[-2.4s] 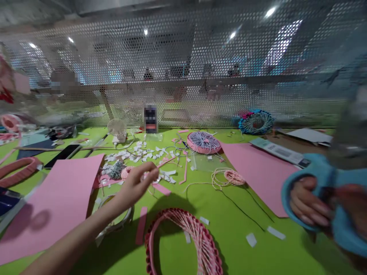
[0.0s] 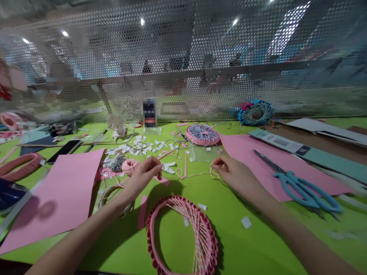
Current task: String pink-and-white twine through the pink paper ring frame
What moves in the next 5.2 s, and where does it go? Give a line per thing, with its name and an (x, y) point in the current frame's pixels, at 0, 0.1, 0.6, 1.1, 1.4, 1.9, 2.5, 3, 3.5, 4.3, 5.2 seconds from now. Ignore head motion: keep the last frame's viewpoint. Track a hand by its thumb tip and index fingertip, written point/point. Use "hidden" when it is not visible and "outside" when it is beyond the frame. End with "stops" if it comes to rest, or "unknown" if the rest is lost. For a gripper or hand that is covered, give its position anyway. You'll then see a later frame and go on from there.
pink-and-white twine: (212, 172) (214, 171) (218, 168) (223, 166) (224, 167) (222, 165) (189, 176) (169, 171) (169, 174) stops
thin dark wire needle: hidden hidden hidden hidden hidden (247, 171) (206, 170) (170, 176) (170, 179) (174, 182) hidden
left hand: (163, 166)/(162, 169) (163, 165)/(161, 168) (167, 170)/(169, 171) (169, 169)/(168, 174) (168, 171)/(169, 175) (169, 171)/(168, 174) (165, 170)/(166, 171) (165, 170)/(165, 174) (166, 171)/(167, 174) (166, 171)/(167, 169) (167, 172)/(168, 175)
right hand: (213, 167)/(214, 169) (222, 173)/(221, 176) (218, 171)/(217, 174) (208, 181)/(203, 184) (243, 174)/(240, 178) (250, 168)/(245, 169) (199, 161)/(201, 162) (166, 170)/(168, 171) (169, 172)/(168, 174) (166, 174)/(169, 174) (169, 170)/(169, 175)

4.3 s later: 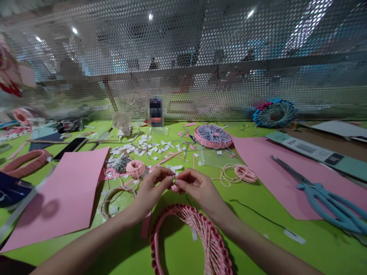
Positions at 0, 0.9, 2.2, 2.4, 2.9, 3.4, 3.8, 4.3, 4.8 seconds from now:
pink-and-white twine: (175, 178) (177, 179) (176, 180) (176, 179) (177, 178) (181, 178) (182, 181) (181, 180) (180, 178)
thin dark wire needle: (185, 194) hidden (186, 196) (183, 194) (183, 185) hidden hidden hidden hidden
left hand: (174, 177)/(174, 175) (175, 179)/(176, 182) (175, 178)/(175, 183) (172, 175)/(172, 181) (176, 179)/(175, 181) (178, 179)/(179, 180) (178, 180)/(178, 187) (175, 179)/(176, 186) (176, 183)/(178, 190)
right hand: (174, 181)/(177, 181) (177, 177)/(177, 182) (179, 174)/(179, 180) (179, 176)/(183, 178) (178, 179)/(178, 181) (184, 170)/(185, 173) (185, 168)/(186, 179) (182, 172)/(184, 177) (182, 172)/(184, 177)

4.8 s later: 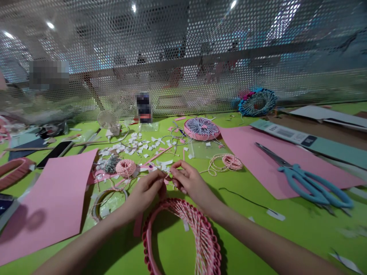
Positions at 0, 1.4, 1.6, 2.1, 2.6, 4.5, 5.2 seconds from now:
pink-and-white twine: (168, 174) (164, 176) (163, 176) (164, 181) (166, 183) (165, 180) (165, 184)
left hand: (164, 180)/(166, 186) (162, 173)/(161, 183) (162, 172)/(160, 184) (164, 180)/(153, 188) (165, 181)/(160, 191) (162, 177)/(161, 191) (163, 185)/(163, 193)
right hand: (169, 168)/(171, 173) (168, 175)/(167, 181) (169, 178)/(163, 180) (172, 183)/(162, 183) (172, 183)/(164, 184) (170, 181)/(165, 179) (169, 180)/(165, 184)

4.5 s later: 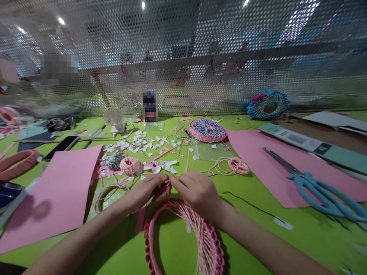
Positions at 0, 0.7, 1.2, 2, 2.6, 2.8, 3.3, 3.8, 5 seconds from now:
pink-and-white twine: (170, 180) (169, 184) (172, 186) (172, 181) (173, 180) (172, 183) (171, 179) (173, 183) (211, 170)
left hand: (167, 176)/(165, 190) (168, 184)/(167, 192) (169, 185)/(163, 196) (171, 177)/(172, 188) (172, 180)/(172, 180) (171, 179)/(171, 187) (172, 176)/(172, 182) (172, 178)/(170, 187) (154, 158)/(152, 163)
right hand: (175, 181)/(170, 179) (173, 180)/(169, 183) (171, 181)/(174, 181) (175, 178)/(171, 181) (176, 176)/(172, 179) (176, 179)/(169, 179) (177, 180)/(170, 178) (175, 180)/(168, 181) (302, 141)/(312, 129)

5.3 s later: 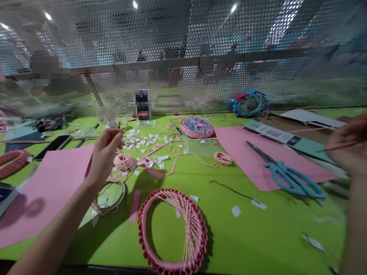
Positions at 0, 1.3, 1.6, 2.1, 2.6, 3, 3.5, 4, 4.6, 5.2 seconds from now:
pink paper ring frame: (172, 231) (169, 187) (169, 184) (166, 190) (167, 202) (168, 204) (170, 207) (169, 217) (161, 214) (159, 207)
pink-and-white twine: (212, 158) (202, 161) (210, 160) (207, 163) (204, 175) (203, 178) (199, 164) (200, 165) (206, 165) (205, 169)
thin dark wire needle: hidden (226, 148) (217, 155) (201, 169) (215, 148) (195, 165) (186, 173) hidden hidden (171, 163)
left hand: (123, 135)/(123, 135) (146, 165)/(158, 152) (148, 164)/(157, 151) (157, 172)/(169, 156) (157, 183)/(169, 164) (169, 195)/(172, 167) (164, 176)/(173, 171) (171, 183)/(181, 171) (167, 173)/(178, 163) (164, 176)/(169, 170)
right hand: (360, 141)/outside (213, 151)/(214, 163) (198, 167)/(198, 181) (189, 177)/(185, 189) (201, 161)/(192, 158) (195, 167)/(188, 166) (190, 173)/(183, 174) (182, 184)/(170, 178) (177, 176)/(170, 173) (166, 167)/(163, 171)

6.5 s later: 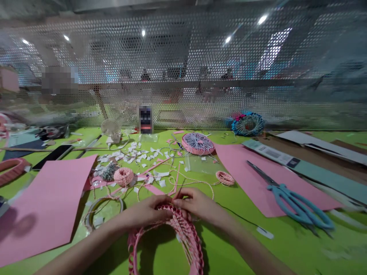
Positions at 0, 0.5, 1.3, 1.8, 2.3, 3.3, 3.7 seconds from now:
pink paper ring frame: (166, 243) (163, 235) (166, 247) (165, 254) (165, 231) (146, 199) (161, 209)
pink-and-white twine: (206, 184) (205, 183) (205, 182) (203, 182) (197, 181) (204, 182) (210, 182)
thin dark wire needle: (182, 186) (183, 183) (187, 190) (190, 197) (191, 215) (265, 193) hidden
left hand: (173, 213)/(178, 202) (170, 211)/(178, 202) (173, 206)/(177, 196) (173, 216)/(180, 212) (168, 193)/(171, 190) (150, 171)/(153, 167) (169, 186)/(172, 175)
right hand: (171, 202)/(172, 203) (171, 195)/(173, 198) (173, 201)/(172, 201) (172, 206)/(170, 208) (175, 208)/(164, 197) (288, 201)/(278, 201) (173, 197)/(173, 193)

